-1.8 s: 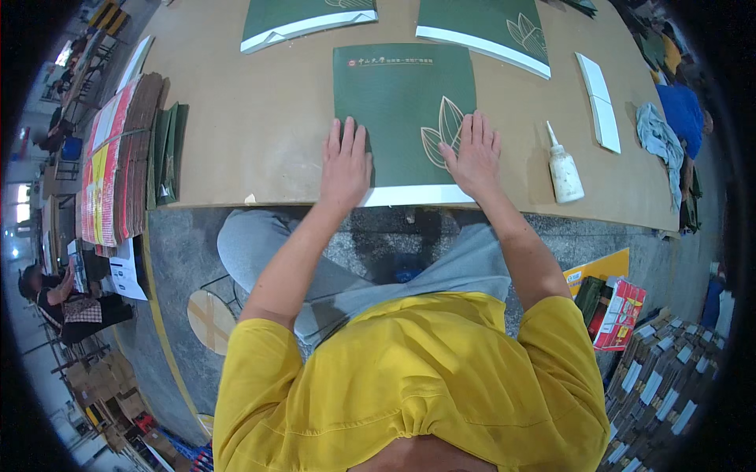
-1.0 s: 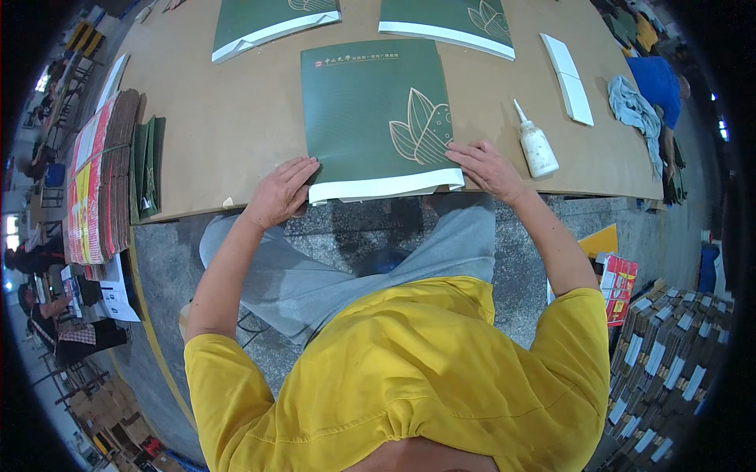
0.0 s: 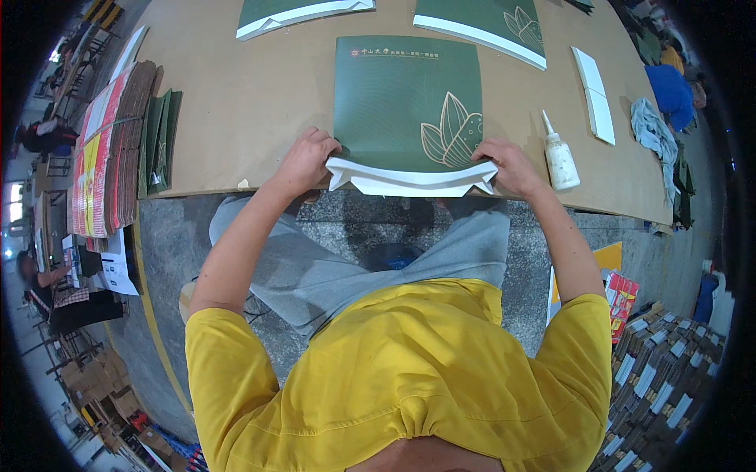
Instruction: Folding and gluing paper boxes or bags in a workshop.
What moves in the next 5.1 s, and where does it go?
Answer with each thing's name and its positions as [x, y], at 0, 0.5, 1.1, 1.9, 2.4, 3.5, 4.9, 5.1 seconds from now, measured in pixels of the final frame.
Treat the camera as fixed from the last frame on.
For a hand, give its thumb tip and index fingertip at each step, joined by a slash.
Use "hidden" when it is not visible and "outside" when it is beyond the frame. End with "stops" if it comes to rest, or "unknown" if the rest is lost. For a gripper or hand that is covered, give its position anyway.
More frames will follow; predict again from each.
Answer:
green paper bag with gold leaf print: [409, 116] [410, 98] [407, 91] [410, 97] [407, 102] stops
left hand: [327, 161]/[335, 150] [328, 143]/[329, 134] [332, 147]/[330, 143] [331, 136]/[332, 139] [354, 141]/[346, 144] [461, 161]/[458, 155] [455, 165]/[469, 147] [455, 164]/[469, 150]
right hand: [487, 160]/[480, 157] [489, 147]/[478, 143] [369, 136]/[373, 138] [354, 151]/[350, 139] [372, 172]/[371, 168] [491, 143]/[478, 154] [487, 123]/[478, 123] [484, 124]/[476, 119]

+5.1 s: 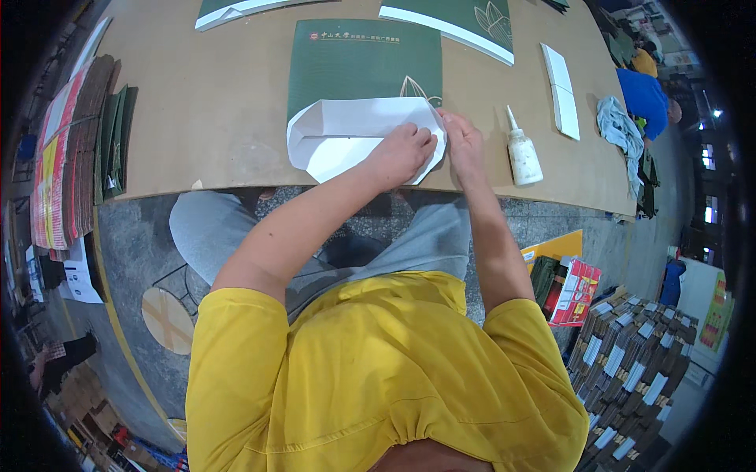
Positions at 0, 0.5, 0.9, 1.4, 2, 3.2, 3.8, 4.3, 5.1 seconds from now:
left hand: [414, 158]/[429, 143] [381, 106]/[396, 102] [349, 102]/[361, 108] [349, 108]/[356, 103] [345, 139]/[311, 104] [340, 128]/[340, 124] [309, 170]/[316, 146] [304, 185]/[319, 154] [319, 161]/[317, 147]
right hand: [446, 117]/[437, 113] [396, 115]/[419, 98] [381, 125]/[416, 100] [368, 126]/[396, 95] [374, 129]/[399, 99] [392, 129]/[385, 117] [407, 169]/[403, 140] [430, 189]/[426, 161] [425, 156]/[427, 153]

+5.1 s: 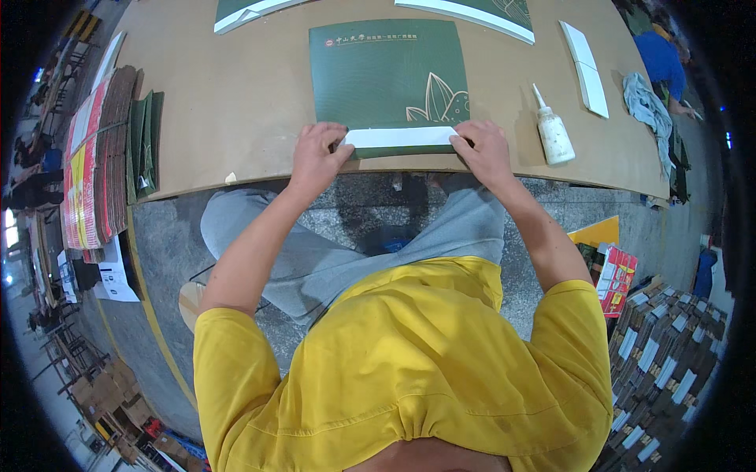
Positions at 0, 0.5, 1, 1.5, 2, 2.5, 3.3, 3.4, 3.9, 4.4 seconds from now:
green paper bag with gold leaf print: [390, 91] [387, 86] [389, 85] [393, 81] [393, 70] [391, 65] [392, 67] [394, 71] [397, 81] [396, 82]
white glue bottle with nozzle: [554, 135] [554, 135] [554, 135] [570, 127] [368, 101] [344, 104] [370, 90] [411, 79] [518, 117] [527, 116]
left hand: [350, 149]/[347, 135] [390, 131]/[383, 98] [349, 123]/[353, 102] [340, 113]/[334, 110] [347, 108]/[345, 105] [348, 108]/[347, 106] [345, 108]/[345, 107] [345, 108]/[345, 107] [337, 110]/[335, 109] [334, 113]/[332, 105]
right hand: [455, 139]/[457, 136] [396, 117]/[409, 90] [445, 120]/[462, 89] [585, 141]/[584, 130] [399, 114]/[403, 63] [377, 109]/[372, 72] [398, 95]/[408, 55] [432, 86]/[452, 49] [521, 124]/[547, 103] [526, 123]/[551, 102]

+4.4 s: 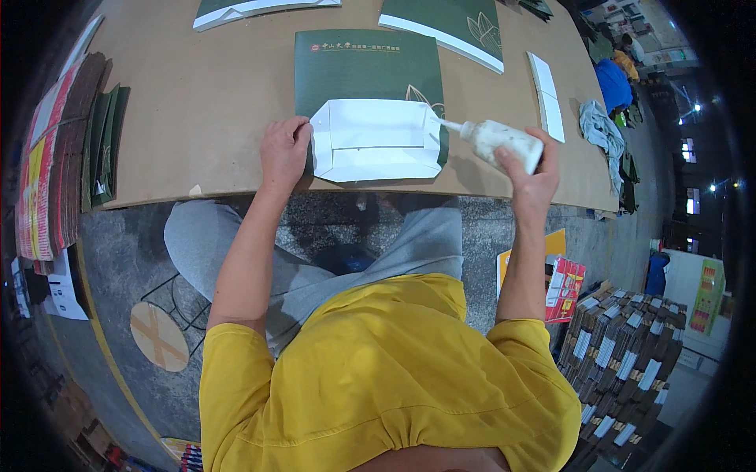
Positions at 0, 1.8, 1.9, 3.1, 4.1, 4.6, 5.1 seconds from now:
white glue bottle with nozzle: [503, 144] [382, 175] [383, 175] [486, 178] [524, 170] [512, 153] [510, 154]
left hand: [306, 128]/[304, 119] [309, 170]/[318, 132] [309, 170]/[317, 132] [300, 171]/[309, 132] [300, 168]/[309, 131] [296, 159]/[306, 132] [296, 139]/[300, 113]
right hand: [498, 150]/[522, 132] [386, 179]/[391, 144] [386, 179]/[392, 143] [484, 181]/[503, 158] [537, 173]/[541, 161] [511, 159]/[524, 163] [448, 143]/[447, 122]

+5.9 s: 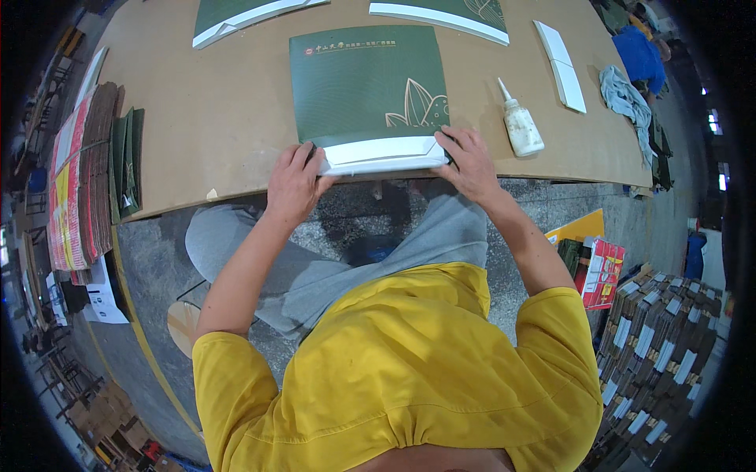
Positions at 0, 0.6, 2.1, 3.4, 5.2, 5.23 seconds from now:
green paper bag with gold leaf print: [370, 99] [369, 97] [184, 125] hidden hidden hidden
green paper bag with gold leaf print: [442, 9] [442, 9] [442, 9] outside [420, 110] [419, 112]
left hand: [328, 178]/[321, 148] [346, 154]/[322, 149] [121, 176]/[120, 183] [165, 157]/[155, 143] [326, 26]/[333, 33] [330, 29]/[337, 36]
right hand: [435, 168]/[439, 135] [419, 147]/[435, 135] [215, 135]/[229, 97] outside [496, 93]/[501, 41] [497, 92]/[501, 42]

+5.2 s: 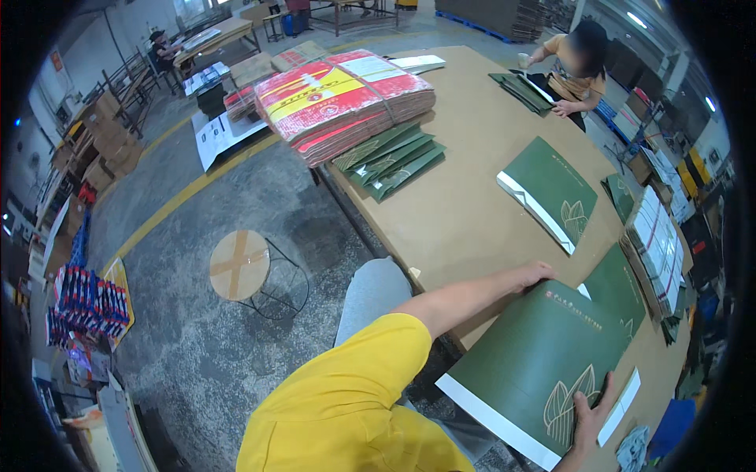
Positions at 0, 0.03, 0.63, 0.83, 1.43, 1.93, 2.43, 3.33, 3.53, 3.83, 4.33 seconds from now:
green paper bag with gold leaf print: [537, 368] [534, 368] [506, 336] [494, 343] [495, 342] [498, 341] [511, 341] [513, 337] [512, 340] stops
left hand: [557, 272]/[555, 279] [556, 275]/[553, 282] [513, 251]/[508, 259] [495, 263]/[489, 251] [488, 296]/[491, 273] [490, 257]/[482, 247] [510, 260]/[499, 263] [516, 288]/[524, 262] [483, 296]/[491, 273] [471, 310]/[481, 286] [436, 322]/[459, 319]
right hand: [580, 397]/[610, 371] [580, 397]/[609, 372] [509, 365]/[560, 348] [497, 367]/[543, 352] [526, 329]/[562, 327] [544, 324]/[562, 329] [567, 321]/[565, 328] [499, 366]/[533, 362] [500, 367]/[534, 363] [501, 364]/[534, 360] [511, 406]/[520, 390]

